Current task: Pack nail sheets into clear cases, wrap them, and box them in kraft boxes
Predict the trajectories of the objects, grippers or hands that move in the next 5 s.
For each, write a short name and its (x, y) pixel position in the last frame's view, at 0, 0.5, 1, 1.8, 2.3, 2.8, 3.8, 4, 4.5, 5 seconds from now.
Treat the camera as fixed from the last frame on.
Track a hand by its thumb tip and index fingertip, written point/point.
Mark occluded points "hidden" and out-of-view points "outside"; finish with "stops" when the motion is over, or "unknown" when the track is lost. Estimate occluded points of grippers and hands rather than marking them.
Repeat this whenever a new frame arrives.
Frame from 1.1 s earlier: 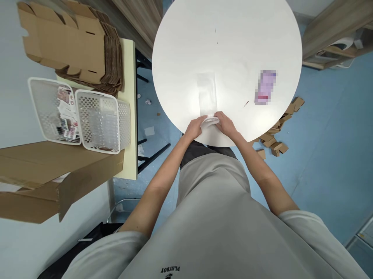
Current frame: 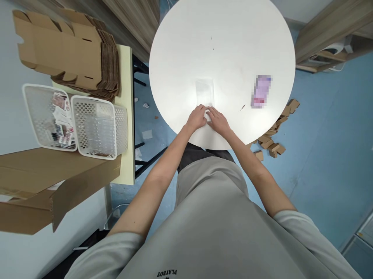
white foam-wrapped case: (206, 107) (208, 113) (209, 107) (209, 112) (206, 114) (206, 113) (169, 78) (169, 78) stops
left hand: (206, 118)/(210, 108) (207, 126)/(207, 117) (204, 112)/(203, 113) (203, 126)/(209, 115) (204, 117)/(203, 119) (200, 122)/(197, 120) (164, 84)/(165, 80) (164, 85)/(166, 80) (101, 68)/(90, 59) (95, 75)/(99, 76)
right hand: (208, 122)/(205, 113) (208, 125)/(208, 118) (210, 107)/(210, 102) (209, 125)/(208, 115) (212, 113)/(210, 109) (210, 115)/(212, 115) (173, 82)/(175, 83) (173, 82)/(176, 83) (155, 87)/(159, 90) (146, 97)/(147, 99)

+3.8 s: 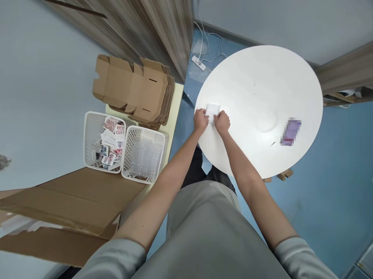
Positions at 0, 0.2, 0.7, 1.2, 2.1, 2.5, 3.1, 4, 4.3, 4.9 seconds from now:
kraft mailer box: (133, 90) (133, 90) (135, 89) (134, 90) (255, 111) (246, 132) (241, 132) (242, 137) stops
left hand: (207, 116)/(208, 112) (208, 117)/(210, 114) (164, 105)/(155, 96) (158, 110)/(159, 109) (228, 138)/(243, 128) (227, 150)/(236, 146) (220, 148)/(224, 138) (223, 144)/(224, 128) (231, 145)/(226, 138) (225, 143)/(225, 143)
right hand: (216, 116)/(217, 116) (217, 117)/(218, 117) (211, 126)/(210, 127) (204, 135)/(201, 136) (267, 142)/(266, 135) (261, 152)/(259, 152) (247, 132)/(254, 124) (237, 152)/(249, 136) stops

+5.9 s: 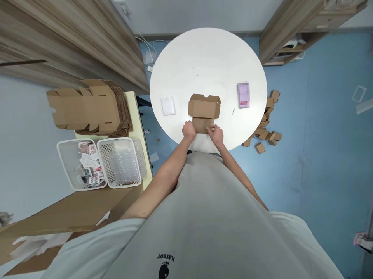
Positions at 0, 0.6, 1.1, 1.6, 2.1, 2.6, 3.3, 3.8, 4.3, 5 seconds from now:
white foam-wrapped case: (168, 106) (168, 106) (168, 106) (167, 105) (180, 113) (200, 132) (204, 127) (203, 127) (204, 127) hidden
kraft mailer box: (203, 116) (204, 117) (204, 118) (203, 118) (203, 120) (204, 117) (204, 117) (204, 117) (204, 118) (205, 133)
left hand: (192, 127)/(193, 125) (191, 127)/(192, 126) (186, 118)/(181, 118) (173, 110)/(159, 104) (175, 114)/(173, 104) (196, 132)/(196, 128) (200, 126)/(200, 128) (200, 124)/(198, 125) (194, 115)/(192, 106) (189, 139)/(195, 127)
right hand: (208, 128)/(210, 128) (215, 128)/(214, 130) (213, 127)/(217, 129) (227, 134)/(225, 137) (212, 133)/(213, 131) (202, 130)/(205, 127) (208, 126)/(207, 125) (208, 124)/(209, 124) (214, 116)/(217, 110) (215, 140)/(216, 128)

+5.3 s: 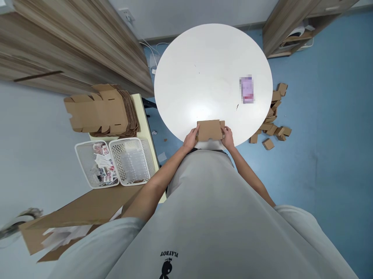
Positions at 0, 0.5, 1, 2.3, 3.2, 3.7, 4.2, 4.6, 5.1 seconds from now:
left hand: (194, 140)/(198, 124) (197, 138)/(199, 123) (196, 142)/(199, 127) (195, 125)/(196, 122) (194, 127)/(195, 119) (193, 129)/(195, 123) (195, 131)/(197, 126) stops
right hand: (219, 136)/(220, 127) (221, 136)/(218, 127) (219, 140)/(218, 127) (215, 124)/(216, 129) unknown

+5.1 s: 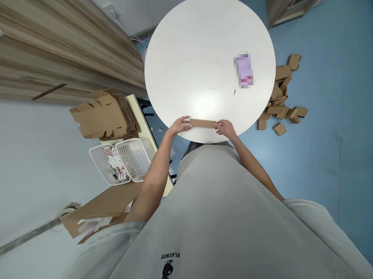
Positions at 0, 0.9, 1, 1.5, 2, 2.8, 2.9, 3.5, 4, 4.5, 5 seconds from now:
kraft mailer box: (203, 123) (205, 112) (206, 111) (222, 106) (265, 114) (276, 111) (281, 104) (274, 86) (274, 86) hidden hidden
left hand: (193, 127)/(190, 117) (204, 123)/(198, 120) (205, 125)/(199, 121) (224, 134)/(215, 128) (275, 153)/(274, 150) (304, 115)/(303, 110) (310, 108)/(309, 103) (295, 107)/(293, 101) (274, 114)/(273, 107) (211, 141)/(206, 135) (167, 163)/(158, 162)
right hand: (213, 124)/(216, 126) (224, 118)/(225, 117) (225, 118)/(226, 117) (238, 123)/(239, 124) (265, 134)/(261, 133) (314, 120)/(317, 121) (324, 112)/(325, 113) (311, 106)/(311, 103) (290, 102)/(290, 96) (221, 134)/(221, 126) (167, 155)/(166, 147)

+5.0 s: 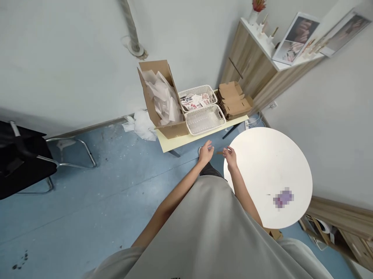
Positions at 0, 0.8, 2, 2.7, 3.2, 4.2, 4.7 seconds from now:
clear plastic case: hidden (212, 120) (210, 120) (215, 122) (221, 128) (237, 140) (242, 135)
left hand: (212, 147)/(211, 139) (211, 129)/(211, 122) (210, 128)/(210, 123) (211, 126)/(209, 123) (219, 132)/(216, 130) (238, 147)/(229, 131) (240, 149)/(234, 129)
right hand: (224, 148)/(226, 146) (215, 126)/(214, 125) (214, 122)/(215, 120) (218, 118)/(220, 120) (222, 128)/(225, 123) (246, 141)/(239, 135) (253, 128)/(246, 136)

